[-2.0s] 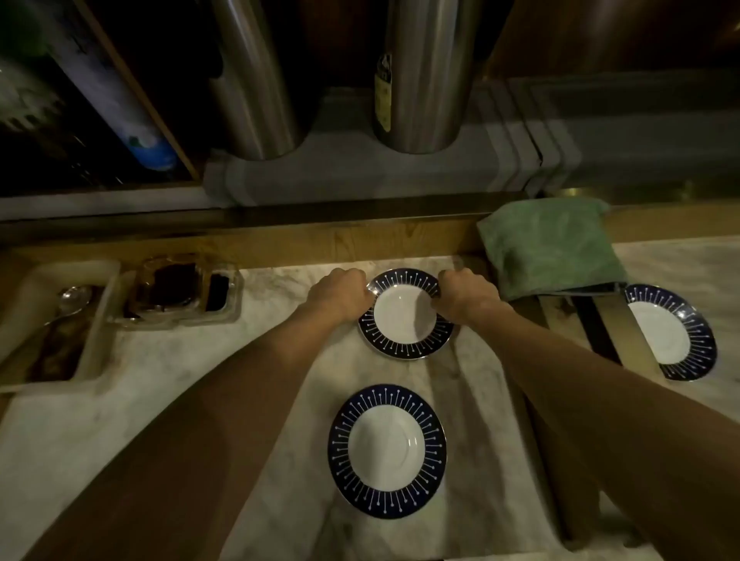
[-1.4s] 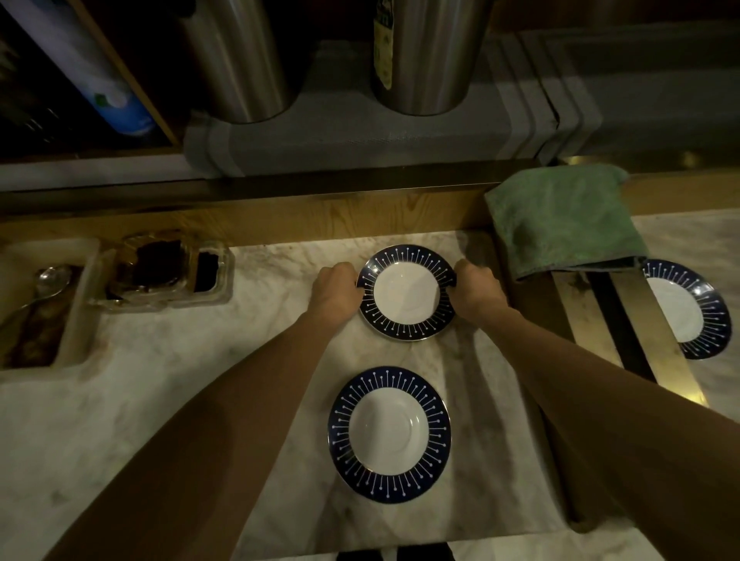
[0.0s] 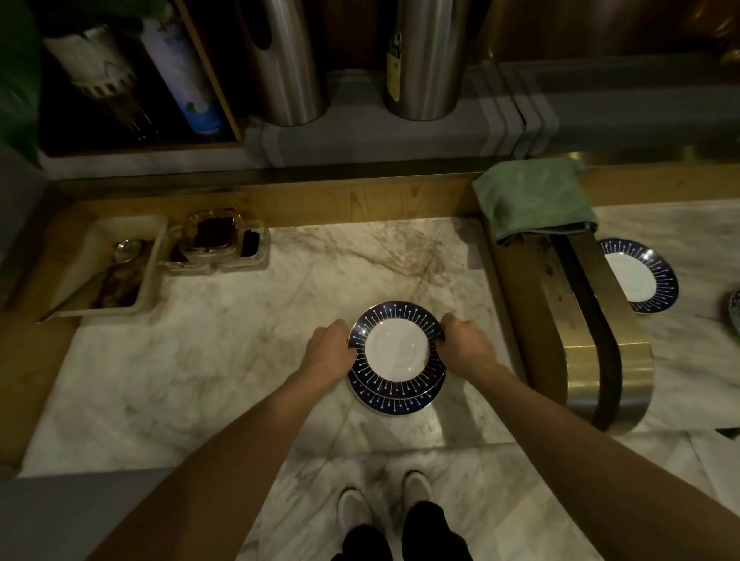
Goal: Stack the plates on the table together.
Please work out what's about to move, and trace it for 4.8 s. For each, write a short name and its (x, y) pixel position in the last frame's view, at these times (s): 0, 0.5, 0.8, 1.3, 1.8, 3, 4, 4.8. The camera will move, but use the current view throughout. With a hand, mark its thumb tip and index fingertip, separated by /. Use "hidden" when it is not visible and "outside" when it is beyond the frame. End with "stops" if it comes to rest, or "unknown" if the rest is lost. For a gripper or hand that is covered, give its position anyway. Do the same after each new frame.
white plate with navy patterned rim: (735, 310) (735, 310) (735, 310) (735, 310) (735, 310) (735, 310) outside outside
left hand: (348, 344)/(344, 338) (346, 357)/(341, 347) (344, 335)/(340, 330) (378, 258)/(376, 242) (515, 244)/(505, 233) outside (738, 298)/(721, 297) outside/(738, 267)
right hand: (444, 336)/(442, 332) (441, 347)/(441, 341) (436, 333)/(441, 326) (462, 274)/(475, 263) (604, 269)/(610, 264) outside outside outside

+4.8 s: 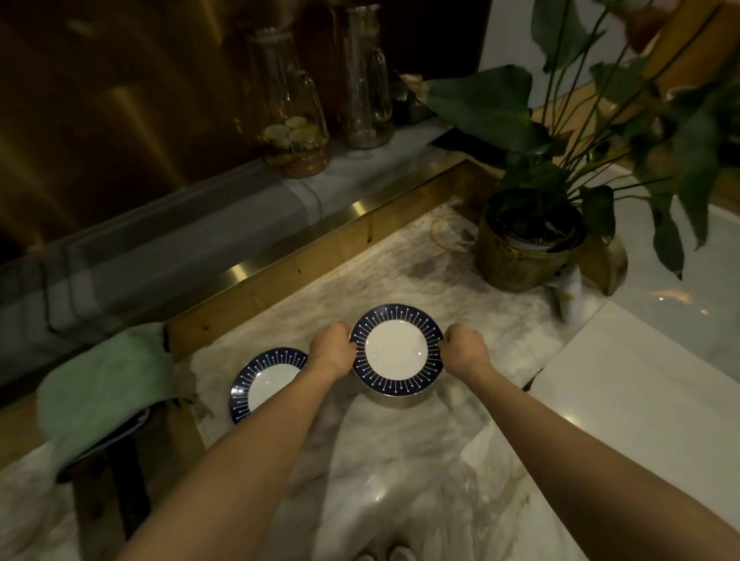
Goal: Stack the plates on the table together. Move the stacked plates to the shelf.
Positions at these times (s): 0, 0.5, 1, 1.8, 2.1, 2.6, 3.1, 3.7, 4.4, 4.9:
white plate with navy patterned rim: (395, 349) (342, 327) (242, 338) (3, 461) outside outside outside outside outside outside
left hand: (349, 340)/(348, 341) (286, 326)/(288, 327) (177, 350)/(183, 350) outside outside outside outside outside outside outside
right hand: (448, 341)/(446, 346) (391, 310)/(390, 319) (299, 309)/(297, 323) (83, 394)/(97, 398) outside/(4, 483) outside outside outside outside outside

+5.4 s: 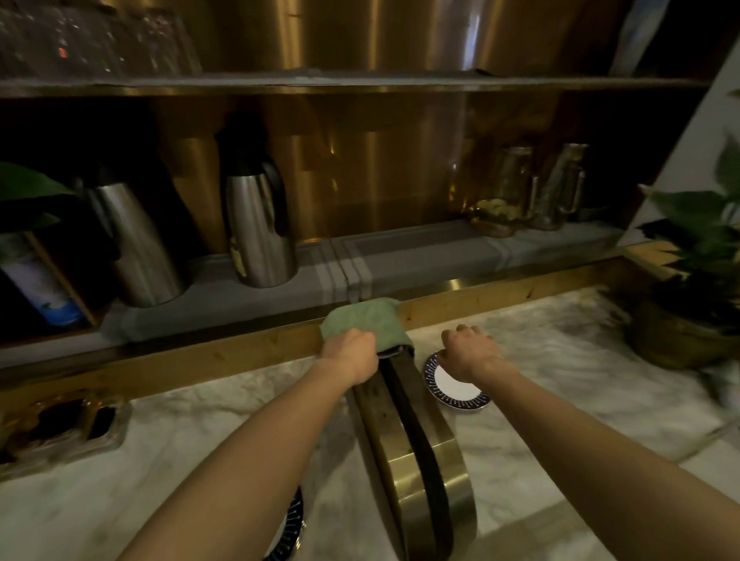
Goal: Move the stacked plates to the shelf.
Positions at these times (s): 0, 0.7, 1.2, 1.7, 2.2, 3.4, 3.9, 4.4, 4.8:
white plate with navy patterned rim: (458, 382) (458, 382) (465, 375) (460, 379) (472, 353) (331, 334) (246, 396) (230, 452) (248, 495)
left hand: (368, 348)/(368, 344) (445, 352)/(443, 335) (443, 371)/(433, 351) (430, 379)/(420, 364) (436, 351)/(432, 347) (287, 333)/(284, 326) (199, 391)/(207, 383) (183, 446)/(193, 430) (195, 491)/(205, 480)
right hand: (439, 349)/(448, 337) (499, 346)/(496, 333) (483, 361)/(477, 347) (479, 362)/(477, 361) (494, 335)/(490, 335) (364, 311)/(362, 310) (295, 373)/(299, 369) (285, 423)/(288, 418) (296, 460)/(301, 455)

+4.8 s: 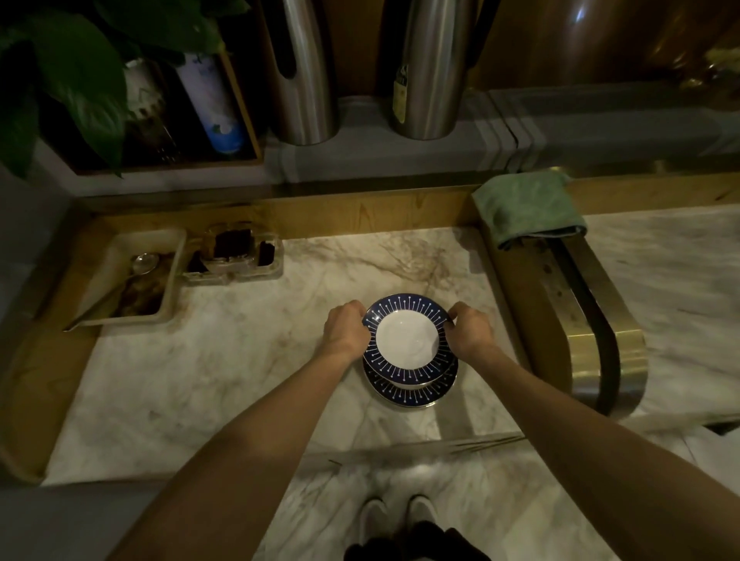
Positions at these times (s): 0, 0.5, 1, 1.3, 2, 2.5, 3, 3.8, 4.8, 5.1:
white plate with navy patterned rim: hidden hidden hidden hidden hidden hidden hidden (725, 197) (696, 139) (670, 136)
white plate with navy patterned rim: (408, 338) (410, 352) (410, 358) (409, 358) (418, 305) (487, 242) (624, 208) outside (699, 99) (670, 99)
left hand: (360, 325)/(365, 318) (365, 338)/(364, 331) (373, 350)/(364, 339) (371, 355)/(366, 342) (376, 296)/(374, 281) (445, 225)/(445, 215) (582, 189)/(570, 175) (709, 128)/(687, 120) (678, 88)/(658, 84) (648, 90)/(633, 91)
right hand: (451, 318)/(451, 316) (450, 333)/(452, 327) (444, 345)/(452, 336) (446, 349)/(449, 335) (459, 300)/(463, 285) (550, 238)/(551, 227) (694, 204)/(685, 194) outside outside/(735, 82) (711, 85)/(703, 82)

